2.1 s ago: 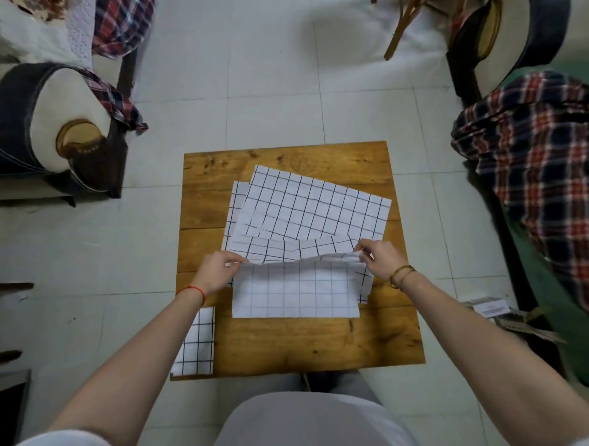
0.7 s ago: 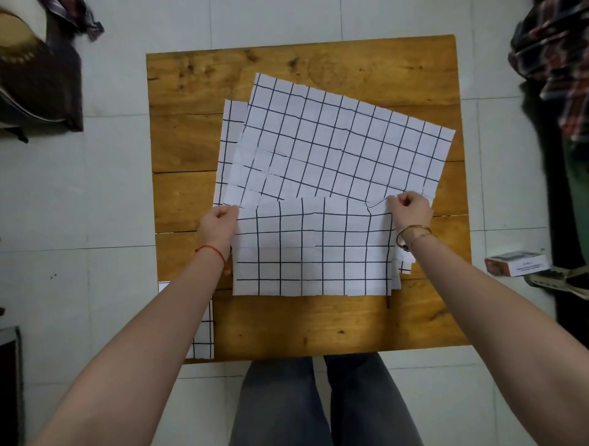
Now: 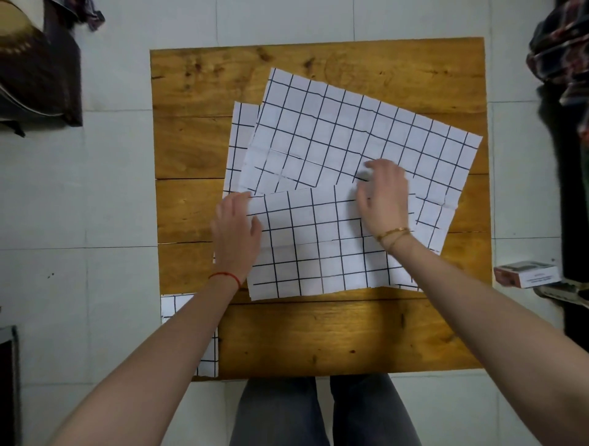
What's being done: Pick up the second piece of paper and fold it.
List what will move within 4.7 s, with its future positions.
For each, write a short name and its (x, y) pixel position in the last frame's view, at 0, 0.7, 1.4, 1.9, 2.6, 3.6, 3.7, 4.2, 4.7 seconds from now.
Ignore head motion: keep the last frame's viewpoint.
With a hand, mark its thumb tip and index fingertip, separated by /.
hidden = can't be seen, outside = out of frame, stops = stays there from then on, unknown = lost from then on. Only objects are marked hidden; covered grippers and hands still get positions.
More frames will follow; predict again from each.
left hand: (254, 216)/(251, 196) (269, 231)/(257, 198) (261, 236)/(250, 203) (259, 240)/(242, 238) (258, 241)/(240, 219) (323, 253)/(317, 225) (317, 251)/(312, 220) (311, 236)/(306, 193) (312, 235)/(308, 194)
right hand: (365, 182)/(366, 166) (302, 219)/(299, 191) (392, 199)/(403, 175) (338, 247)/(333, 206) (324, 248)/(325, 203) (401, 228)/(400, 215) (396, 226)/(394, 212) (327, 238)/(320, 205) (379, 216)/(384, 189)

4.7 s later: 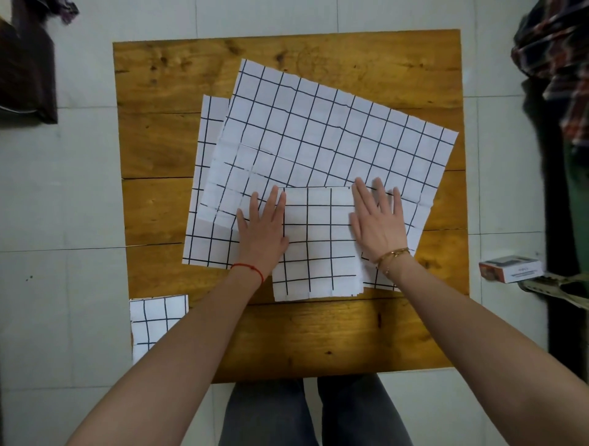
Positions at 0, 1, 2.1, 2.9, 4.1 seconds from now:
white grid-patterned sheet: (317, 243) (317, 243) (317, 239) (316, 238) (316, 258)
left hand: (286, 235)/(281, 192) (275, 320)/(276, 290) (274, 239)/(268, 233) (274, 241)/(273, 220) (281, 272)/(270, 237)
right hand: (353, 214)/(359, 186) (310, 230)/(304, 200) (349, 230)/(365, 239) (347, 239)/(348, 223) (297, 264)/(287, 236)

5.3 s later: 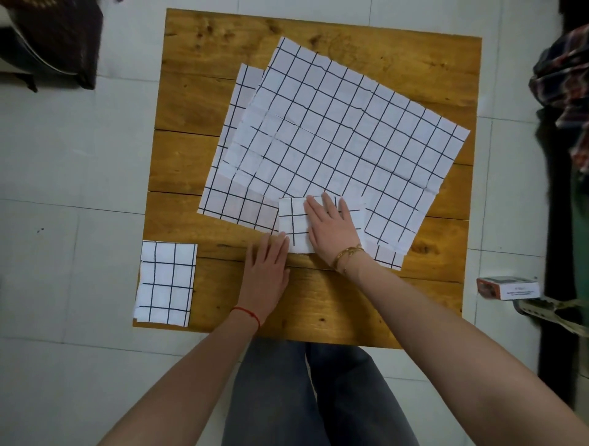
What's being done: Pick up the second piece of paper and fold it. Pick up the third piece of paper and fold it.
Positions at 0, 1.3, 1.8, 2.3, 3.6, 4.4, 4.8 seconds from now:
white grid-patterned sheet: (321, 226) (321, 226) (321, 225) (296, 228) (222, 285) (227, 288) (227, 288)
left hand: (286, 272)/(284, 240) (291, 265)/(284, 243) (288, 237)/(277, 237) (261, 221)/(252, 218) (192, 280)/(189, 263) (234, 227)/(238, 210) (261, 208)/(266, 187)
right hand: (309, 227)/(308, 200) (360, 253)/(358, 243) (335, 193)/(332, 191) (316, 218)/(315, 210) (245, 280)/(250, 286) (310, 206)/(316, 194) (325, 202)/(323, 199)

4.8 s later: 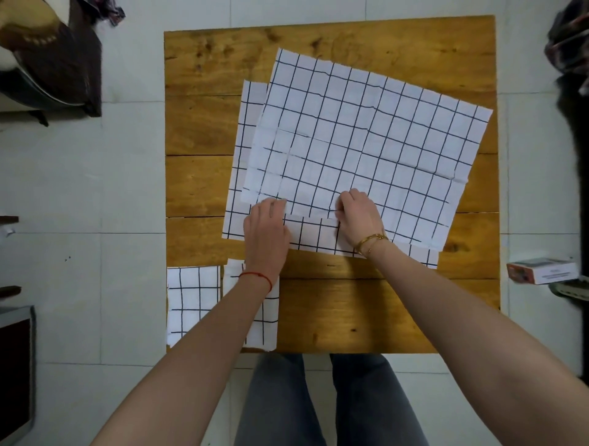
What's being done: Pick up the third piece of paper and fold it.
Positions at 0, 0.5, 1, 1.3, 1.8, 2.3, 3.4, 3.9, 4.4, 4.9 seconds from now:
white grid-patterned sheet: (362, 151) (387, 160) (423, 158) (453, 152) (516, 141) (530, 94) (516, 168) (407, 179) (371, 170) (353, 192)
left hand: (279, 225)/(282, 202) (311, 217)/(317, 204) (391, 202)/(397, 192) (442, 171)/(445, 155) outside unknown
right hand: (343, 210)/(341, 207) (408, 219)/(410, 219) (410, 216)/(406, 201) (505, 173)/(506, 176) outside unknown

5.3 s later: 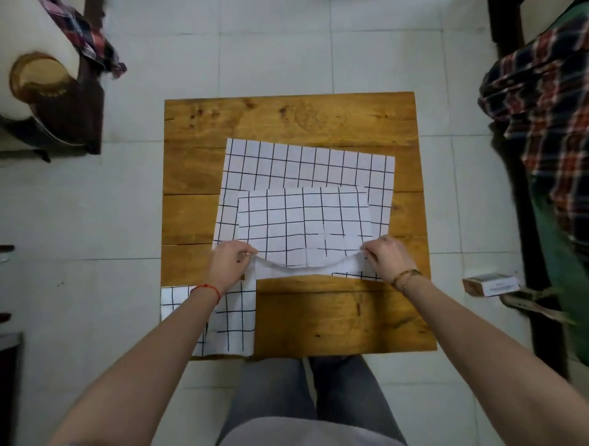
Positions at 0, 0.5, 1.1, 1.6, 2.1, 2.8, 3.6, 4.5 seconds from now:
white grid-patterned sheet: (304, 230) (304, 231) (304, 231) (304, 231) (304, 231) (293, 231) (314, 233) (318, 229)
left hand: (247, 256)/(256, 254) (252, 222)/(255, 203) (261, 220)/(254, 193) (259, 220)/(251, 194) (249, 232)/(236, 235) (251, 227)/(242, 229) (334, 231)/(319, 205) (287, 224)/(284, 191)
right hand: (368, 249)/(361, 247) (316, 211)/(310, 196) (290, 211)/(291, 190) (359, 203)/(364, 187) (307, 236)/(309, 207) (293, 238)/(295, 206) (354, 214)/(355, 206) (342, 188)/(343, 187)

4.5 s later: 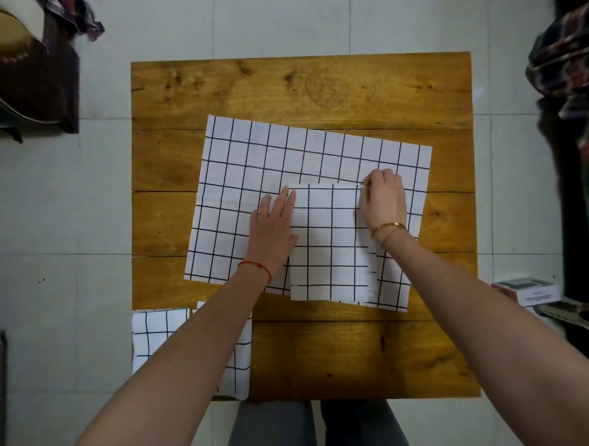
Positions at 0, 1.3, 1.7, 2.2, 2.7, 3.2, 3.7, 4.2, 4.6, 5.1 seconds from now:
white grid-patterned sheet: (332, 243) (332, 243) (332, 243) (332, 243) (335, 241) (336, 241) (332, 273) (337, 262) stops
left hand: (294, 234)/(290, 191) (295, 231)/(294, 192) (296, 297)/(296, 262) (298, 291)/(298, 274) (297, 249)/(292, 244) (293, 247)/(289, 233) (288, 266)/(287, 265) (302, 262)/(293, 239) (299, 277)/(298, 240) (300, 281)/(298, 242)
right hand: (368, 187)/(369, 185) (338, 211)/(337, 187) (332, 219)/(330, 191) (375, 205)/(373, 195) (372, 233)/(379, 231) (381, 235)/(392, 227) (384, 255)/(385, 254) (380, 234)/(382, 242) (328, 267)/(320, 239) (365, 265)/(369, 237)

